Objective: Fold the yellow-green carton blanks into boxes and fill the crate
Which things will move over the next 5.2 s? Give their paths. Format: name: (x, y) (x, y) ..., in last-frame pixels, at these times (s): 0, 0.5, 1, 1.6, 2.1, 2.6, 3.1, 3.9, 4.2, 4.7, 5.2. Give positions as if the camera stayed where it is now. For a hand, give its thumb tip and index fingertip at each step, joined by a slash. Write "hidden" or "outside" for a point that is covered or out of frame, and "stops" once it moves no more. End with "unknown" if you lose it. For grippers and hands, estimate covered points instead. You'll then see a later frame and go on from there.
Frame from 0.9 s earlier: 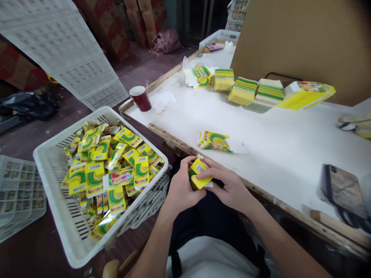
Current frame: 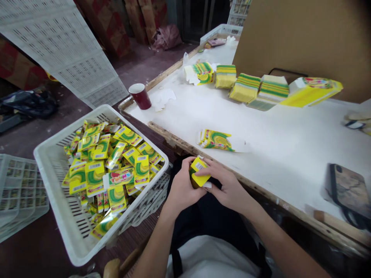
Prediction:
yellow-green carton: (199, 172) (199, 173) (204, 173) (204, 177) stops
right hand: (207, 184)/(196, 175) (208, 184)/(194, 168) (219, 163)/(204, 156) (208, 168)/(199, 158) (209, 179)/(195, 157) (208, 182)/(191, 177) (210, 184)/(195, 184) (208, 185)/(193, 182) (209, 184)/(193, 181) (208, 185)/(194, 182) (210, 186)/(196, 183)

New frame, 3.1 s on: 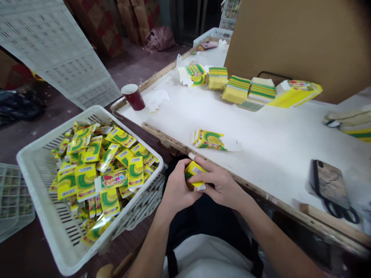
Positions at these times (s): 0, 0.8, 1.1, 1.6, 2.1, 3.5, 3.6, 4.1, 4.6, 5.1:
right hand: (203, 183)/(188, 183) (201, 184)/(187, 182) (202, 183)/(187, 180) (202, 184)/(188, 182) (203, 185)/(190, 183) (202, 185)/(191, 184) (202, 185)/(191, 183) (205, 185)/(194, 186) (207, 182)/(193, 177) (203, 185)/(191, 173)

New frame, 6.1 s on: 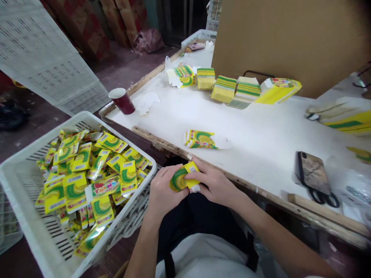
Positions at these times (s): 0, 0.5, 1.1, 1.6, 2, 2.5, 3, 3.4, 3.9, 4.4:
yellow-green carton: (184, 177) (182, 170) (182, 168) (177, 168) (148, 171) (108, 175) stops
yellow-green carton: (203, 139) (203, 139) (203, 139) (203, 139) (201, 137) (181, 150) (167, 168) (176, 177) (186, 179) (183, 181)
left hand: (185, 184)/(183, 166) (174, 171)/(163, 163) (177, 171)/(164, 163) (164, 170)/(152, 164) unknown
right hand: (195, 183)/(185, 179) (197, 175)/(189, 169) (195, 177)/(189, 159) (191, 176)/(193, 145) (215, 144)/(209, 139) (194, 160)/(197, 150) (176, 180)/(176, 171) (191, 180)/(183, 184) (182, 176)/(172, 162) (189, 181)/(173, 164)

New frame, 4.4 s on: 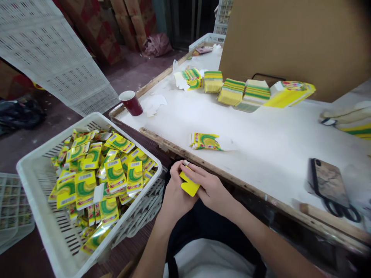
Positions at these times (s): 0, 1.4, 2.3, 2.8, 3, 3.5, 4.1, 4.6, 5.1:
yellow-green carton: (190, 184) (76, 154) (81, 148) stops
yellow-green carton: (208, 142) (208, 142) (203, 143) (167, 174) (163, 177) (192, 161) (196, 186) (191, 172) (190, 179)
left hand: (195, 186)/(183, 163) (121, 159)/(83, 156) (183, 166)/(178, 159) (163, 170)/(171, 161) (152, 168)/(162, 168) (169, 173)/(155, 157) (198, 191)/(193, 171) (191, 182)/(181, 165) (193, 188)/(188, 169)
right hand: (196, 184)/(180, 166) (220, 147)/(215, 139) (212, 153)/(207, 146) (184, 191)/(186, 172) (173, 204)/(173, 182) (209, 165)/(199, 167) (190, 183)/(186, 160) (200, 176)/(187, 164) (206, 180)/(193, 179)

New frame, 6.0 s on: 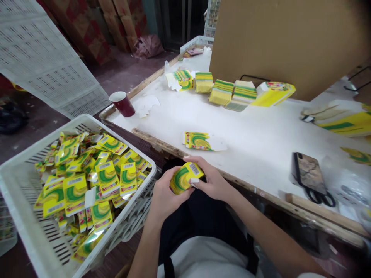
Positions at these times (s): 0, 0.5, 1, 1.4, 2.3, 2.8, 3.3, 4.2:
yellow-green carton: (186, 177) (42, 161) (36, 163) stops
yellow-green carton: (199, 141) (197, 141) (179, 149) (157, 179) (185, 174) (184, 180) (182, 170) (182, 168)
left hand: (192, 188)/(184, 170) (106, 160)/(110, 152) (162, 172)/(161, 154) (146, 171)/(157, 166) (191, 186)/(179, 164) (191, 188)/(185, 178) (185, 181)/(177, 166) (184, 180)/(178, 162)
right hand: (189, 184)/(184, 160) (209, 148)/(205, 142) (191, 163)/(195, 146) (171, 200)/(170, 180) (189, 168)/(192, 143) (182, 187)/(176, 159) (191, 176)/(178, 164) (191, 178)/(180, 157)

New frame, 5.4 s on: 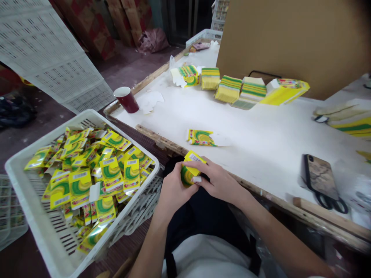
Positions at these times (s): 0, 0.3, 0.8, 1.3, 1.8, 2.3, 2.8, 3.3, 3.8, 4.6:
yellow-green carton: (192, 168) (191, 169) (192, 170) (193, 169) (193, 170) (192, 171) (193, 172) (192, 176) (195, 175) (192, 179)
right hand: (199, 177)/(183, 163) (198, 177)/(187, 153) unknown

